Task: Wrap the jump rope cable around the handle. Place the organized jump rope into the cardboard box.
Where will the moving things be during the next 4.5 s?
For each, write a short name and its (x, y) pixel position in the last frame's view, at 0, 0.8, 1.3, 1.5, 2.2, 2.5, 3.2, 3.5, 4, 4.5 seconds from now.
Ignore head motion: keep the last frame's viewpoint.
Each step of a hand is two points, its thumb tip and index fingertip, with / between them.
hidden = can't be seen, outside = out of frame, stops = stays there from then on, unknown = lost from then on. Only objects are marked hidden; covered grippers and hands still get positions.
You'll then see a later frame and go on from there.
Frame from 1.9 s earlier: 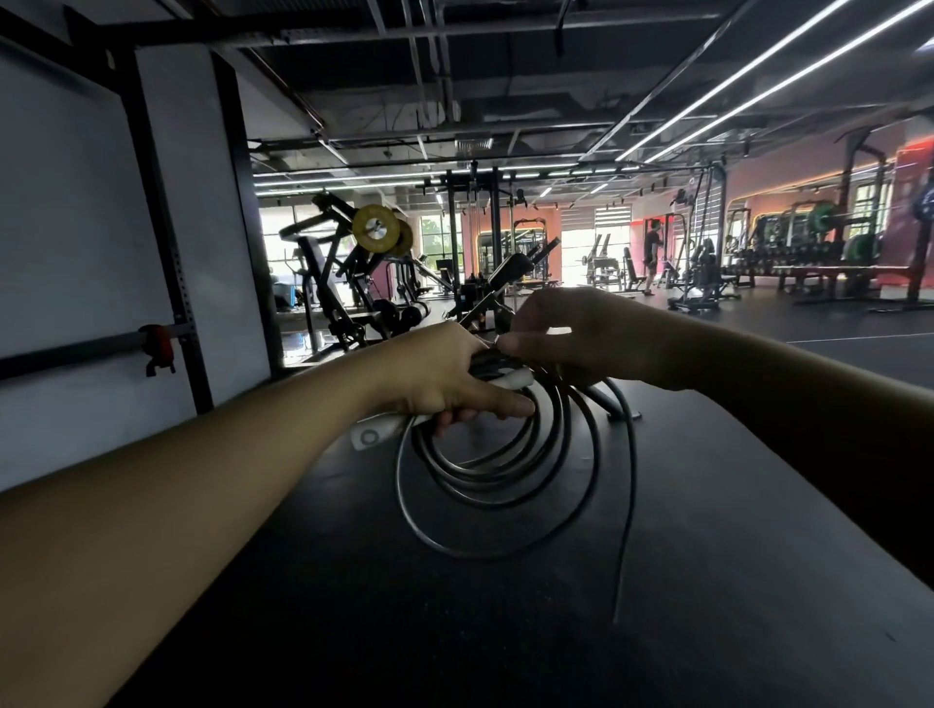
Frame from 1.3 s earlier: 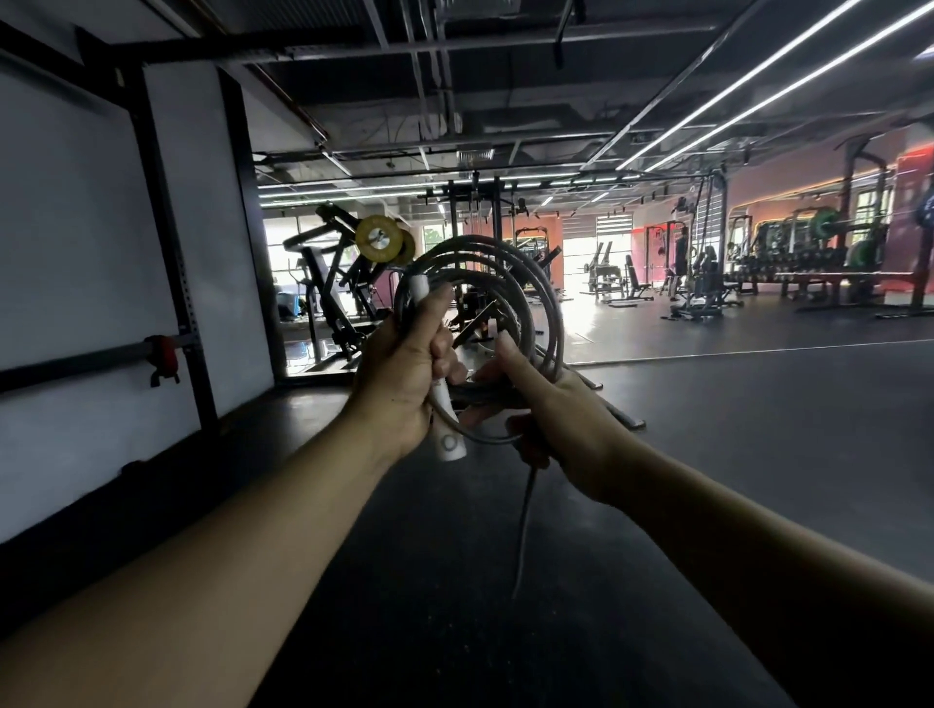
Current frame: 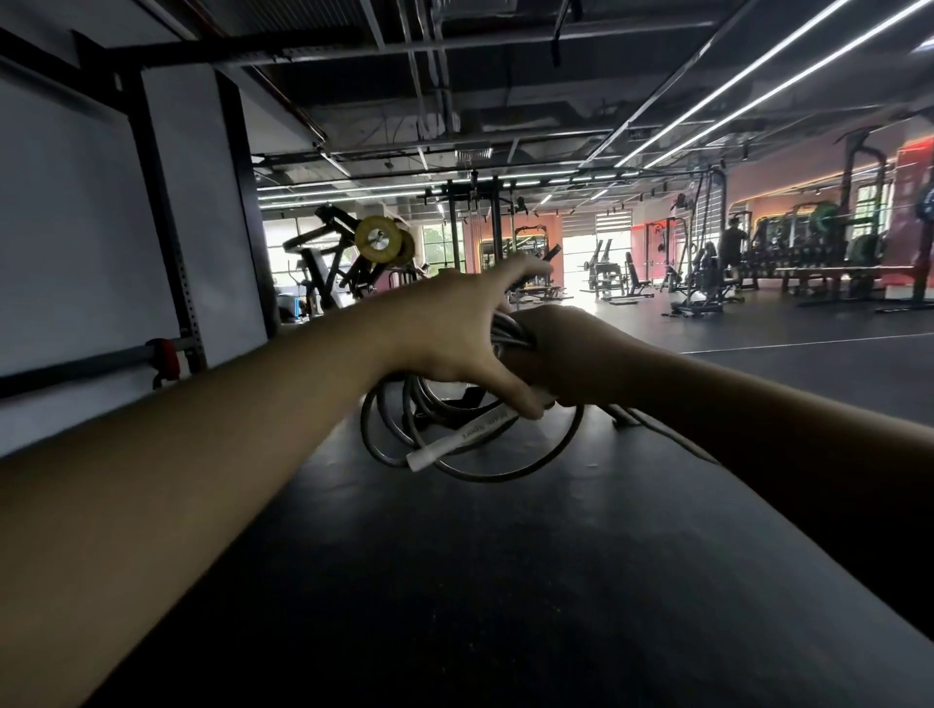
gray jump rope with white handle: (470, 409) (468, 435) (449, 387) (458, 358) (458, 338) (459, 367) (421, 471) (340, 509) outside outside
left hand: (536, 411)/(543, 270) (522, 410)/(511, 345) (456, 344)/(444, 317) (450, 307)/(443, 303) (422, 301)/(426, 314) (427, 338)/(428, 336) (441, 452)/(436, 402) (384, 465)/(378, 411) (183, 646)/(179, 597) outside
right hand: (500, 358)/(512, 367) (475, 370)/(495, 332) (514, 295)/(502, 331) (507, 314)/(487, 339) (490, 332)/(478, 357) (496, 333)/(493, 358) (441, 373)/(440, 400) (395, 401)/(392, 431) (207, 584)/(200, 614) outside

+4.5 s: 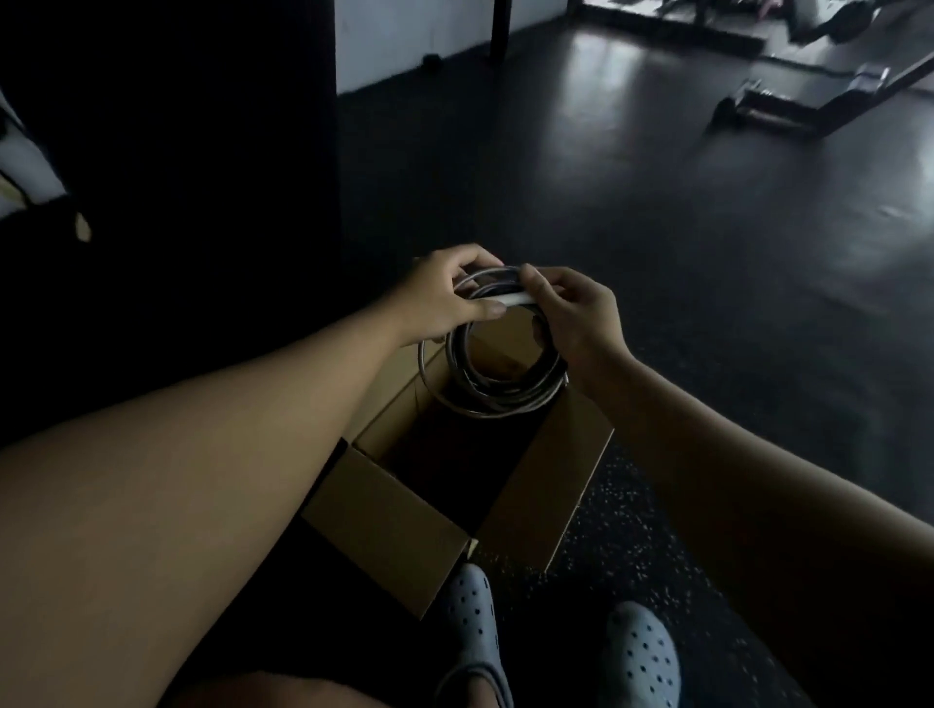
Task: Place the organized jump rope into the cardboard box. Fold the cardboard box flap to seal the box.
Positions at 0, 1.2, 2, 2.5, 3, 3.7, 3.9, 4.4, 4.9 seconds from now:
gray jump rope with white handle: (496, 343) (458, 410) (441, 427) (441, 427) (441, 427) hidden hidden hidden hidden
brown cardboard box: (460, 460) (460, 460) (460, 460) (469, 434) (465, 436) (465, 430) stops
left hand: (499, 312)/(499, 278) (455, 417)/(449, 405) (414, 383)/(314, 359) (393, 446)/(326, 493) (366, 456)/(285, 502) (448, 424)/(415, 399) (454, 423)/(416, 402) (456, 410)/(413, 381) (423, 370)/(369, 323)
right hand: (526, 268)/(518, 282) (452, 403)/(458, 399) (490, 320)/(513, 275) (491, 345)/(512, 294) (461, 374)/(481, 321) (456, 419)/(466, 384) (456, 430)/(466, 386) (458, 417)/(467, 373) (479, 410)/(488, 361)

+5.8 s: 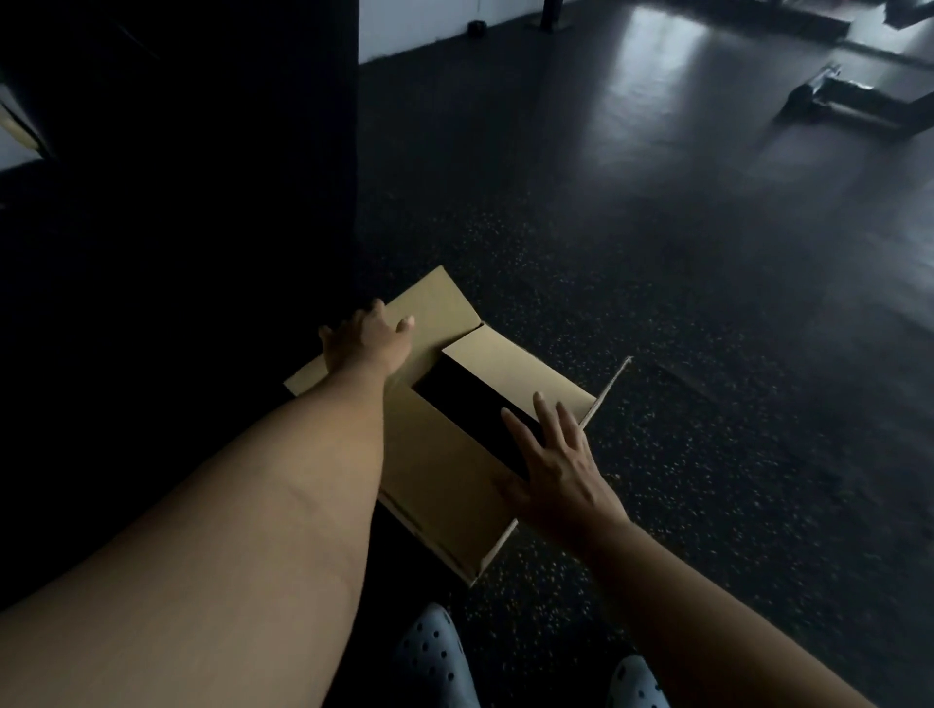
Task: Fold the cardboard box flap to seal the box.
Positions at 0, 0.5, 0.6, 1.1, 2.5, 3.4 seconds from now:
left hand: (408, 320)/(376, 305) (420, 348)/(405, 328) (424, 354)/(419, 331) (437, 413)/(426, 324) (465, 431)/(483, 397) (464, 430)/(476, 410)
right hand: (494, 465)/(508, 400) (491, 457)/(494, 409) (494, 460)/(492, 402) (488, 469)/(504, 420) (469, 440)/(497, 388) (471, 445)/(475, 409)

